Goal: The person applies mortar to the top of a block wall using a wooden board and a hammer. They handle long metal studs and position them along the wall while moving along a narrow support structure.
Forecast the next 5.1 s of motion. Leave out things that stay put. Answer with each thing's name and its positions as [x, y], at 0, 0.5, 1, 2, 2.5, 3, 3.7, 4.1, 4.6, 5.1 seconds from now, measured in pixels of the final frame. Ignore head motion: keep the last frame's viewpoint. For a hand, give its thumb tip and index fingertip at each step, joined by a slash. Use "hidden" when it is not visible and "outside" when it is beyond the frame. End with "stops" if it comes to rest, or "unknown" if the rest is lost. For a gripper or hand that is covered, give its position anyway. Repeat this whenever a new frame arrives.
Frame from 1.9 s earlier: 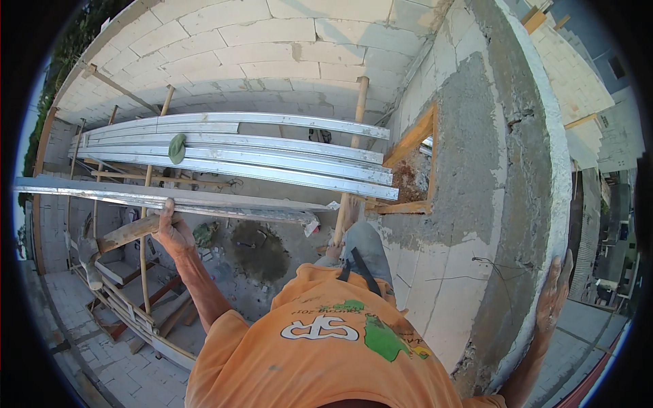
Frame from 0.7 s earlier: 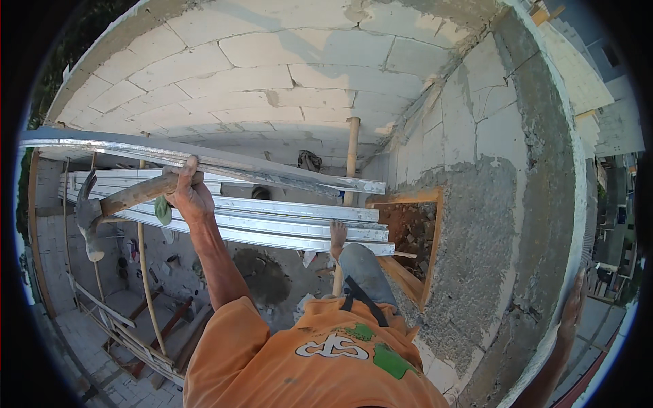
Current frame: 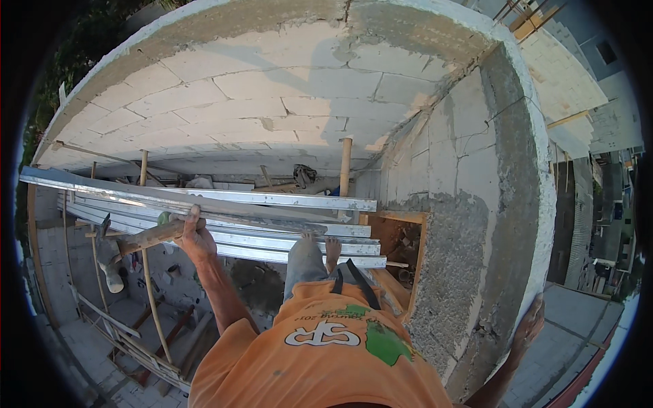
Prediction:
claw hammer with wooden handle: [143, 240] [137, 210] [131, 182] [116, 190] [121, 163] [137, 159] [153, 137] [174, 104] [231, 68] [235, 73]
bunch of long silver metal studs: [196, 206] [199, 184] [192, 164] [177, 170] [191, 147] [187, 128] [200, 102] [228, 77] [297, 50] [539, 120]
left hand: [193, 211]/[186, 214] [192, 187]/[186, 182] [185, 165]/[179, 164] [167, 171]/[164, 171] [180, 146]/[178, 138] [206, 146]/[195, 133] [227, 136]/[218, 113] [257, 117]/[254, 96] [327, 96]/[316, 82] [311, 110]/[300, 105]
right hand: [543, 296]/[535, 297] [541, 297]/[537, 298] [552, 278]/[547, 284] [552, 233]/[555, 242] [546, 232]/[555, 230] [550, 233]/[556, 230] [328, 196]/[347, 154] [317, 197]/[341, 153] [365, 199]/[384, 159] [517, 280]/[558, 248]

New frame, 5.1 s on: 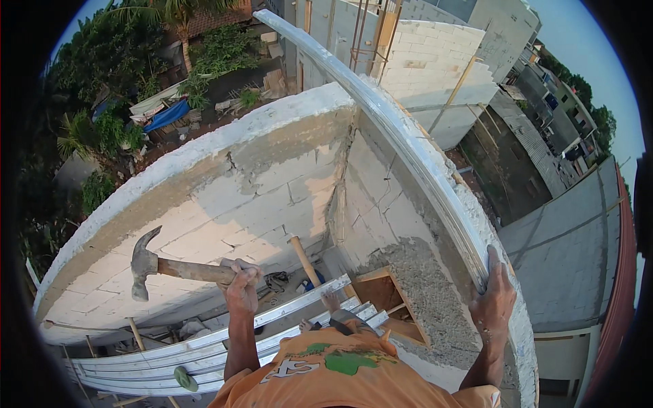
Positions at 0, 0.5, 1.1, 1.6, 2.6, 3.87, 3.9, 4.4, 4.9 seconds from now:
claw hammer with wooden handle: [184, 269] [188, 272] [193, 275] [200, 273] [209, 272] [214, 267] stops
bunch of long silver metal studs: [419, 161] [476, 198] [482, 193] [477, 193] [471, 193] [463, 185] [463, 186] [464, 181] [472, 177]
left hand: [250, 271]/[240, 270] [244, 281]/[233, 280] [245, 285]/[234, 283] [251, 286]/[239, 282] [257, 286]/[247, 286] stops
right hand: [471, 290]/[489, 248] [518, 293]/[531, 264] [499, 263]/[523, 234] [497, 268]/[521, 240] [496, 262]/[522, 238] [503, 262]/[516, 239] [502, 263]/[514, 238] [501, 251]/[514, 230] [502, 249]/[515, 228]

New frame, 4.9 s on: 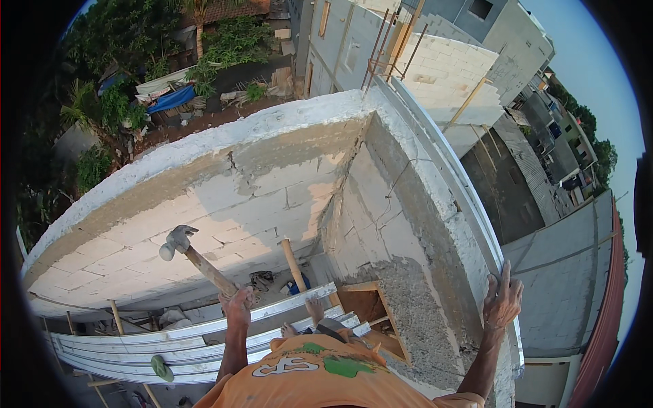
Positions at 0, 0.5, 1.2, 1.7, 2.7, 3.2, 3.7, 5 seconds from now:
claw hammer with wooden handle: [205, 267] [203, 269] [200, 269] [201, 277] [222, 288] [284, 286] [334, 276] [205, 119]
bunch of long silver metal studs: [474, 207] [468, 206] [463, 218] [458, 205] [455, 205] [427, 188] [427, 188] hidden
left hand: [246, 288]/[238, 287] [244, 288]/[238, 290] [240, 291]/[235, 290] [240, 297]/[234, 298] [258, 313]/[252, 313] [302, 317]/[296, 314] [337, 325]/[335, 307] [296, 398]/[292, 389]
right hand: [494, 279]/[510, 261] [484, 264]/[500, 247] [480, 257]/[487, 246] [478, 255]/[484, 246] [492, 250]/[496, 246] [360, 285]/[362, 272] [318, 290]/[304, 276] [178, 103]/[180, 104]

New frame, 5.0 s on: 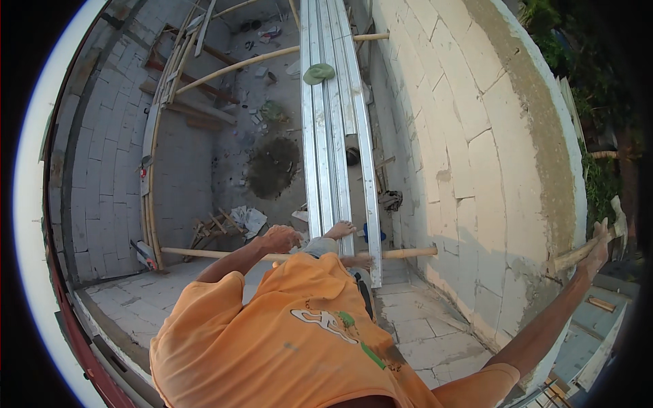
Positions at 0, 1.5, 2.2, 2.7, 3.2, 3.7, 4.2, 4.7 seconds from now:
claw hammer with wooden handle: [587, 248] [575, 248] [577, 263] [579, 258] [583, 249] [589, 247] [577, 133] [571, 143]
left hand: [290, 244]/[301, 241] [280, 216]/[286, 210] [265, 220]/[269, 215] [258, 173]/[261, 167] [251, 204]/[252, 199] [245, 177]/[247, 174] [239, 82]/[241, 78] [222, 118]/[223, 120]
right hand: [607, 228]/[603, 222] [584, 224]/[583, 224] [587, 226]/[588, 234] [585, 228]/[587, 238] [581, 224]/[583, 235] [594, 210]/[594, 221] [585, 104]/[583, 115] [576, 117]/[580, 132]

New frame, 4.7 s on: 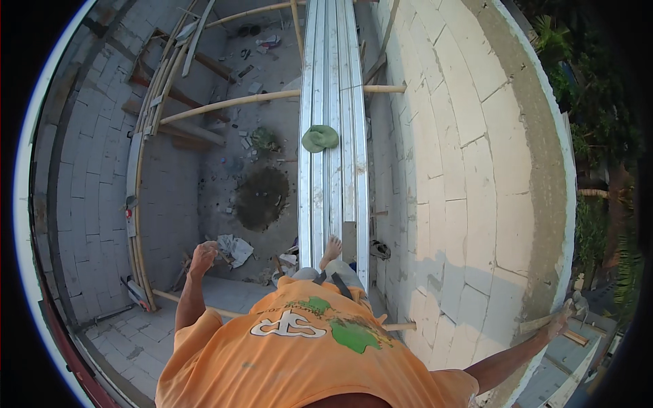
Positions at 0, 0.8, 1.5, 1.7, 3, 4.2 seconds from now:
claw hammer with wooden handle: [551, 319] [548, 328] [572, 229] [563, 182] [579, 176] [557, 123]
left hand: [216, 252]/[218, 253] [264, 184]/[266, 180] [271, 122]/[275, 118] [263, 117]/[266, 112] [306, 65]/[307, 66] [333, 20]/[335, 22]
right hand: [568, 303]/[566, 307] [564, 313]/[560, 316] [589, 206]/[585, 210] [571, 159]/[571, 166] [565, 152]/[572, 165] [566, 104]/[567, 122]

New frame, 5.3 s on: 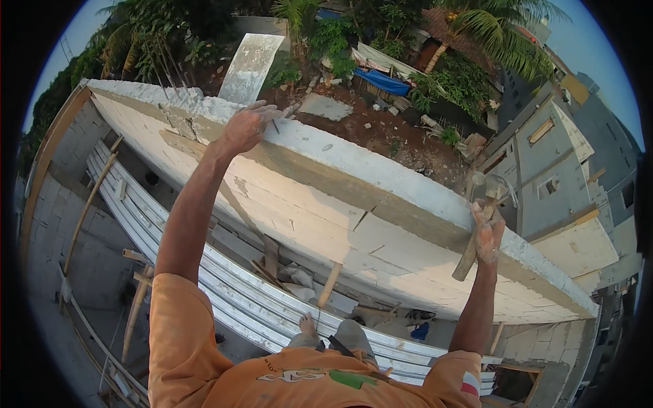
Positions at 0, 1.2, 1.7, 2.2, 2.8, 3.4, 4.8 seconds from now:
claw hammer with wooden handle: [481, 231] [465, 223] [466, 224] [489, 237] [488, 232] [491, 233] [216, 221]
small metal nail: [274, 125] [267, 209] [294, 215] [218, 275] [212, 299] hidden hidden
left hand: [263, 123]/[279, 113] [275, 223]/[280, 213] [309, 232]/[309, 224] [226, 280]/[218, 269] [220, 305]/[217, 291] [192, 249]/[189, 245] [160, 232]/[168, 230]
right hand: [477, 205]/[478, 204] [459, 203]/[470, 198] [460, 206]/[468, 203] [485, 209]/[487, 200] [481, 207]/[482, 203] [485, 204]/[488, 207] [208, 209]/[214, 217]

